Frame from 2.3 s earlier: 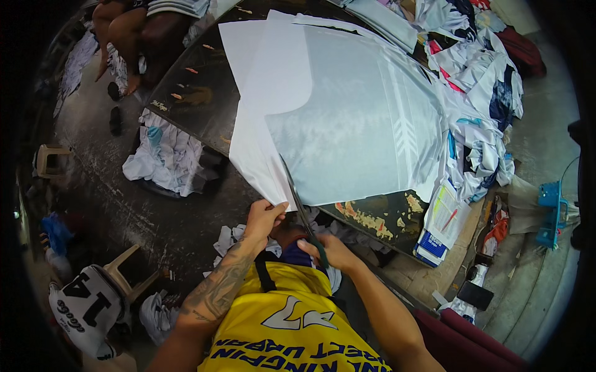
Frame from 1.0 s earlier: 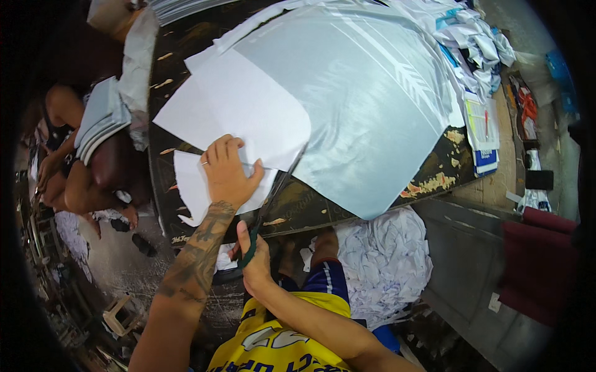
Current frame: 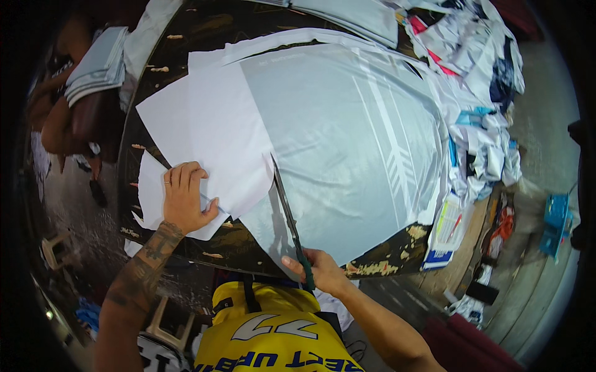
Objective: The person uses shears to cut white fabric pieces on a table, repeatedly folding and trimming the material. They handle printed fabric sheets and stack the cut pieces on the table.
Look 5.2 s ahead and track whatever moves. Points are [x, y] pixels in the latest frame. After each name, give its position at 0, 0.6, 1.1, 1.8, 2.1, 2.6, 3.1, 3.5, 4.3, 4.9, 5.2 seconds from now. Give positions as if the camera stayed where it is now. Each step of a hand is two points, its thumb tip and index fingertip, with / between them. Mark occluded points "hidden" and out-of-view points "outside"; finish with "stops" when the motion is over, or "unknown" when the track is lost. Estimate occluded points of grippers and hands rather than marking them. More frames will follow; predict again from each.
large green-handled shears: [293, 229] [280, 172] [274, 155] [258, 117] [322, 155] [394, 292] [375, 314] [406, 283] [422, 245] stops
pale grey-blue printed fabric panel: [345, 153] [345, 153] [345, 153] [345, 153] [345, 153] [345, 153] [367, 150] [326, 131] [250, 178] [259, 117] [274, 140]
white fabric offcut: [205, 144] [201, 145] [203, 145] [201, 146] [167, 97] [428, 110] [473, 272] hidden hidden hidden hidden
left hand: [212, 201]/[202, 177] [216, 206]/[205, 181] [216, 210]/[206, 186] [219, 214]/[207, 189] [184, 84]/[163, 73] [444, 82]/[435, 57] [445, 249]/[460, 228] [280, 193]/[265, 154] [81, 184]/[68, 159] [89, 223]/[76, 203] [163, 228]/[141, 214]
right hand: [283, 258]/[294, 268] [277, 213]/[300, 225] [273, 196]/[294, 215] [250, 155]/[276, 172] [316, 200]/[331, 212] [358, 311]/[352, 320] [348, 316]/[344, 324] [381, 287]/[382, 290] [459, 201]/[460, 187] [460, 161]/[465, 145] [403, 188]/[409, 177]

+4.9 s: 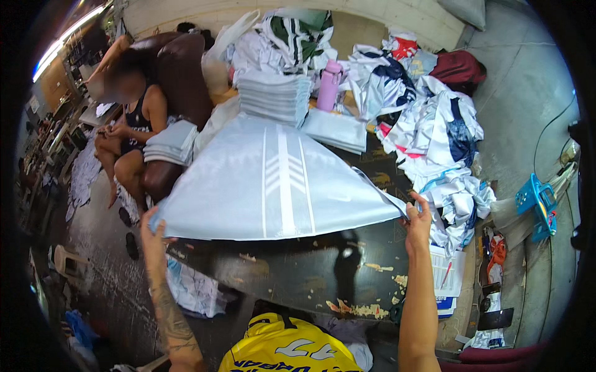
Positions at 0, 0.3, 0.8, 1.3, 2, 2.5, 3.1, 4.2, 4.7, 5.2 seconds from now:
large green-handled shears: [408, 287] [408, 287] [408, 287] [393, 319] [322, 348] [305, 322] [306, 304] [307, 219] [307, 201] [307, 191]
pale grey-blue printed fabric panel: [277, 186] [288, 217] [294, 231] [300, 233] [297, 241] [300, 247] [299, 242] [296, 225] [294, 228] [296, 215]
left hand: [162, 221]/[156, 208] [201, 264]/[187, 250] [308, 211]/[307, 196] [279, 239]/[281, 235] [313, 284]/[322, 277] [274, 304]/[283, 296] [276, 308]/[288, 301] [277, 306]/[283, 306] [280, 307]/[283, 311] [291, 287]/[294, 292]
right hand: [407, 204]/[411, 194] [388, 250]/[392, 242] [389, 314]/[404, 303] [379, 343]/[381, 346] outside [288, 347]/[298, 350] [287, 331]/[297, 343] [290, 245]/[301, 265] [295, 227]/[305, 242] [296, 203]/[305, 221]

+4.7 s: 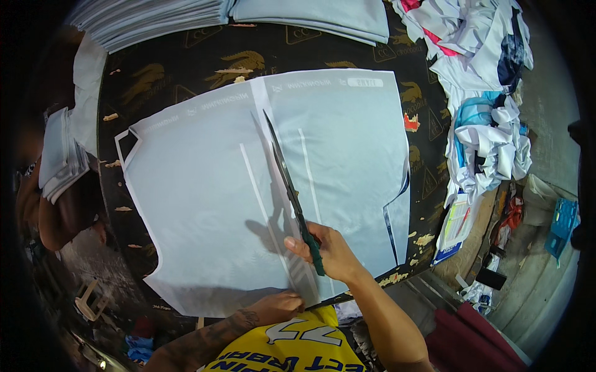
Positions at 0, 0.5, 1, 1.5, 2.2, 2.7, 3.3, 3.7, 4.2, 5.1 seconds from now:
large green-handled shears: [296, 201] [288, 171] [417, 243] [422, 253] stops
pale grey-blue printed fabric panel: [272, 191] [273, 191] [293, 188] [284, 175] [433, 330] outside [241, 234] [232, 240] [244, 269] [236, 229]
pale grey-blue fabric half panel: hidden [208, 203] [232, 259] [232, 259] [232, 259] [232, 259] [232, 259] hidden hidden hidden
left hand: [296, 312]/[299, 311] [306, 311]/[308, 304] [298, 96]/[277, 64] [255, 75]/[243, 56] unknown
right hand: [285, 241]/[306, 252] [270, 191]/[293, 206] [401, 260]/[409, 262] [393, 271]/[401, 266] [402, 298]/[416, 294] outside [309, 294]/[317, 287] [319, 294]/[324, 289] [335, 269]/[336, 254] [322, 260]/[323, 266]

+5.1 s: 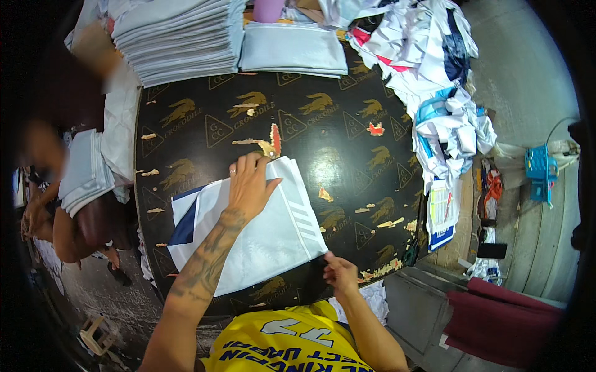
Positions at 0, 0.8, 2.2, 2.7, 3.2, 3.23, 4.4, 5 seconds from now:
pale grey-blue printed fabric panel: [251, 228] [420, 185] [454, 130] [352, 245] [314, 178] [313, 194] outside [181, 6]
left hand: [272, 185]/[267, 166] [375, 152]/[376, 128] [334, 231]/[355, 208] [283, 232]/[290, 223] [274, 253]/[269, 245] [273, 261]/[269, 253] unknown
right hand: [326, 251]/[327, 258] [495, 206]/[497, 204] [500, 204]/[504, 195] [435, 214]/[435, 208] [373, 229]/[371, 219] [369, 237]/[367, 227] outside [253, 5]/outside

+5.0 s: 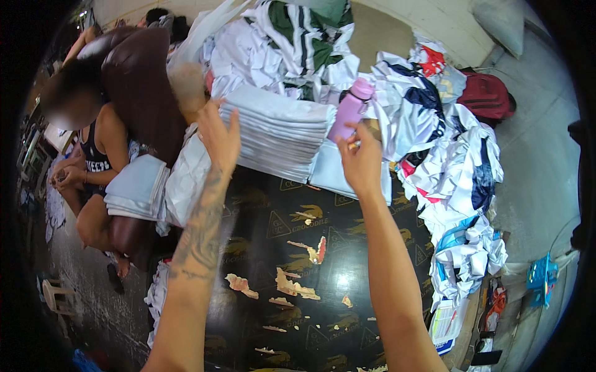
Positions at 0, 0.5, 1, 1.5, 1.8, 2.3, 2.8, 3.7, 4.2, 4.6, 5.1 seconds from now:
navy printed fabric sheet with number 7: [473, 172] [473, 172] [474, 174] [473, 176] [472, 184] [441, 296] outside [307, 324] [294, 330] [349, 285] [363, 311]
navy printed fabric piece with swoosh: hidden hidden hidden hidden hidden hidden hidden [225, 335] [239, 331] [255, 327] [248, 338]
left hand: [240, 111]/[228, 99] [265, 122]/[268, 103] [326, 315]/[299, 281] [294, 338]/[286, 316] [263, 370]/[247, 357] [310, 337]/[311, 320] unknown
right hand: [338, 140]/[347, 130] [400, 288]/[404, 281] [451, 186]/[457, 189] [432, 214]/[437, 206] [432, 210]/[435, 207] [369, 333]/[373, 316] [379, 364]/[376, 346] [349, 324]/[364, 301] [336, 358]/[354, 339] [402, 325]/[419, 308] [397, 358]/[407, 352]

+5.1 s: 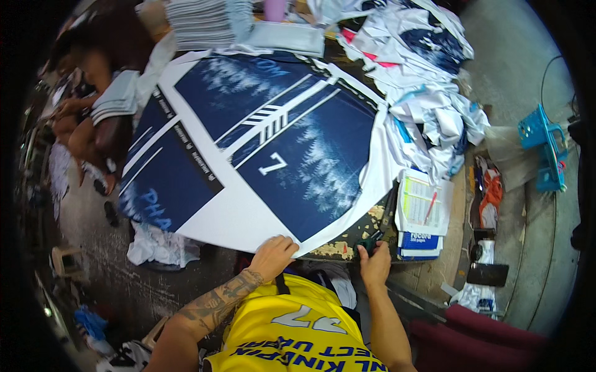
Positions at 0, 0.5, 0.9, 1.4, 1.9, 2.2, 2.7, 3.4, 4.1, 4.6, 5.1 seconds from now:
large green-handled shears: [376, 236] [353, 296] [322, 269] [290, 234] [248, 186] [225, 157] [195, 118] [166, 91] [424, 211] [416, 221] [416, 221]
navy printed fabric sheet with number 7: [270, 126] [270, 130] [274, 130] [275, 127] [286, 135] [292, 147] [298, 146] [279, 125] stops
navy printed fabric piece with swoosh: [168, 167] [168, 167] [168, 167] [168, 167] [161, 156] [162, 147] [162, 140] [165, 171] [163, 215] [311, 272] [273, 296]
left hand: [293, 261]/[295, 250] [290, 259]/[291, 255] [292, 260]/[294, 256] [292, 268]/[295, 260] [292, 274]/[294, 261] [290, 262]/[293, 260] [298, 255]/[306, 267] [216, 188]/[209, 168] [186, 230]/[188, 230] [213, 278]/[220, 264] [164, 202]/[191, 193]
right hand: [363, 249]/[377, 243] [357, 315]/[364, 306] [325, 294]/[338, 290] [291, 262]/[309, 265] [247, 217]/[275, 225] [226, 189]/[253, 199] [194, 144]/[218, 155] [175, 109]/[195, 116] [395, 234]/[411, 219] [461, 358]/[495, 324] unknown

